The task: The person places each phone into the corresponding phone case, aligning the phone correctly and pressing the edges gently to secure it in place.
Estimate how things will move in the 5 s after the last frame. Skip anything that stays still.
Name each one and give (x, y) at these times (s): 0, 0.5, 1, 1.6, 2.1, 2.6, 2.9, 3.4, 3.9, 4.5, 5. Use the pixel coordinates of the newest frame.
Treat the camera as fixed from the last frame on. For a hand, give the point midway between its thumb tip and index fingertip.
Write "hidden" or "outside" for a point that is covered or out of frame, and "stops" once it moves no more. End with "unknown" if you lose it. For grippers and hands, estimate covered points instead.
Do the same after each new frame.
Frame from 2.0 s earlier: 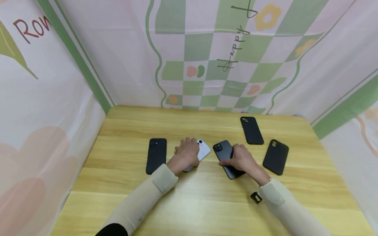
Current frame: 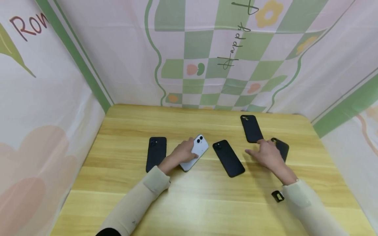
white phone: (194, 153) (195, 152) (194, 148) (193, 144) (193, 143) (194, 143) (197, 144) stops
black phone case with oval camera cutout: (278, 153) (276, 155) (276, 155) (280, 154) (280, 149) (259, 139) (241, 135) (217, 134) (203, 136) (199, 138) (198, 140)
left hand: (204, 149) (204, 148) (202, 141) (202, 137) (201, 134) (200, 132) (202, 133) (202, 131) (200, 127) (204, 130) (202, 130)
right hand: (260, 147) (280, 155) (283, 156) (288, 157) (289, 152) (265, 139) (253, 138) (228, 136) (210, 137) (207, 139) (206, 141)

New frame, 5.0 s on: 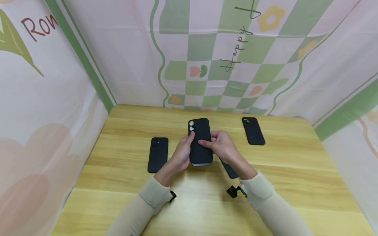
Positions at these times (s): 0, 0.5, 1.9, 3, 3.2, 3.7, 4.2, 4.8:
black phone case with oval camera cutout: (200, 141) (201, 143) (202, 146) (203, 148) (203, 148) (203, 150) (207, 153) (206, 152)
left hand: (204, 131) (206, 132) (209, 135) (212, 137) (213, 138) (214, 140) (218, 144) (216, 143)
right hand: (207, 142) (208, 145) (218, 128) (218, 130) (218, 131) (218, 131) (213, 130) (212, 129)

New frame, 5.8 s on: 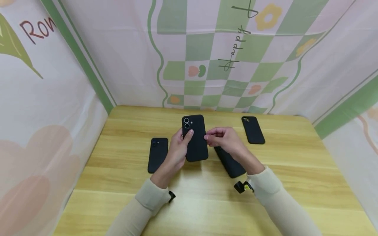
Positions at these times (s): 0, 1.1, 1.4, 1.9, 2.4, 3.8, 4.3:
left hand: (201, 128) (198, 126) (197, 127) (198, 127) (200, 127) (202, 140) (205, 144)
right hand: (213, 137) (208, 147) (208, 148) (209, 152) (209, 151) (212, 148) (217, 137)

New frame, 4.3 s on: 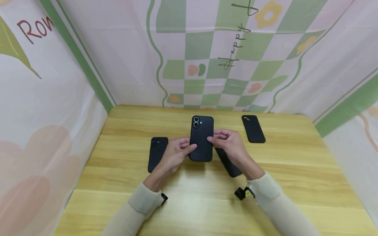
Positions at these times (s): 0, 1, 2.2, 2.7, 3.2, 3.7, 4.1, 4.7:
black phone case with oval camera cutout: (201, 138) (203, 138) (202, 140) (197, 148) (194, 151) (191, 153) (189, 154) (189, 156)
left hand: (205, 143) (205, 150) (204, 152) (198, 146) (195, 149) (193, 151) (191, 153) (190, 156)
right hand: (217, 136) (220, 132) (217, 135) (211, 142) (208, 146) (204, 148) (203, 149) (202, 150)

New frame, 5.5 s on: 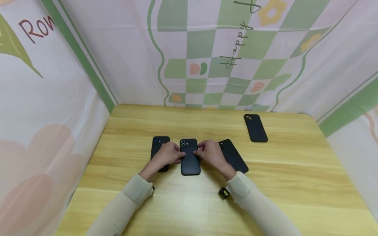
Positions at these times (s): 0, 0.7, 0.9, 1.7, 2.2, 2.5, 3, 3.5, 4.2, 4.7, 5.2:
dark gray phone: (233, 157) (233, 157) (233, 157) (233, 157) (232, 158) (232, 158) (226, 160) (223, 161) (223, 158) (224, 158) (226, 158)
left hand: (191, 155) (200, 140) (208, 139) (234, 144) (250, 152) (251, 157) (246, 163) (239, 156) (233, 160) (231, 164) (232, 158)
right hand: (204, 150) (237, 130) (256, 125) (266, 129) (262, 130) stops

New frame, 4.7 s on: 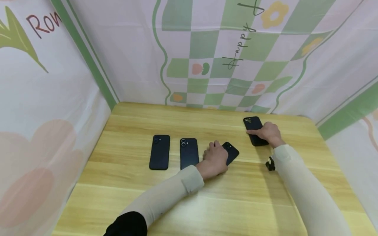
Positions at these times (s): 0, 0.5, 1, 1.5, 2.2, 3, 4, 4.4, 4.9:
dark gray phone: (224, 158) (226, 158) (226, 158) (226, 154) (214, 145) (205, 141) (208, 144) stops
black phone case with square camera cutout: (256, 131) (256, 131) (257, 131) (258, 132) (247, 134) (226, 132) (208, 136) stops
left hand: (231, 164) (232, 159) (234, 156) (236, 150) (222, 138) (206, 132) (209, 127) (210, 129) (209, 130)
right hand: (263, 133) (263, 134) (266, 132) (266, 135) (251, 133) (231, 128) (213, 133) (213, 135) (215, 137)

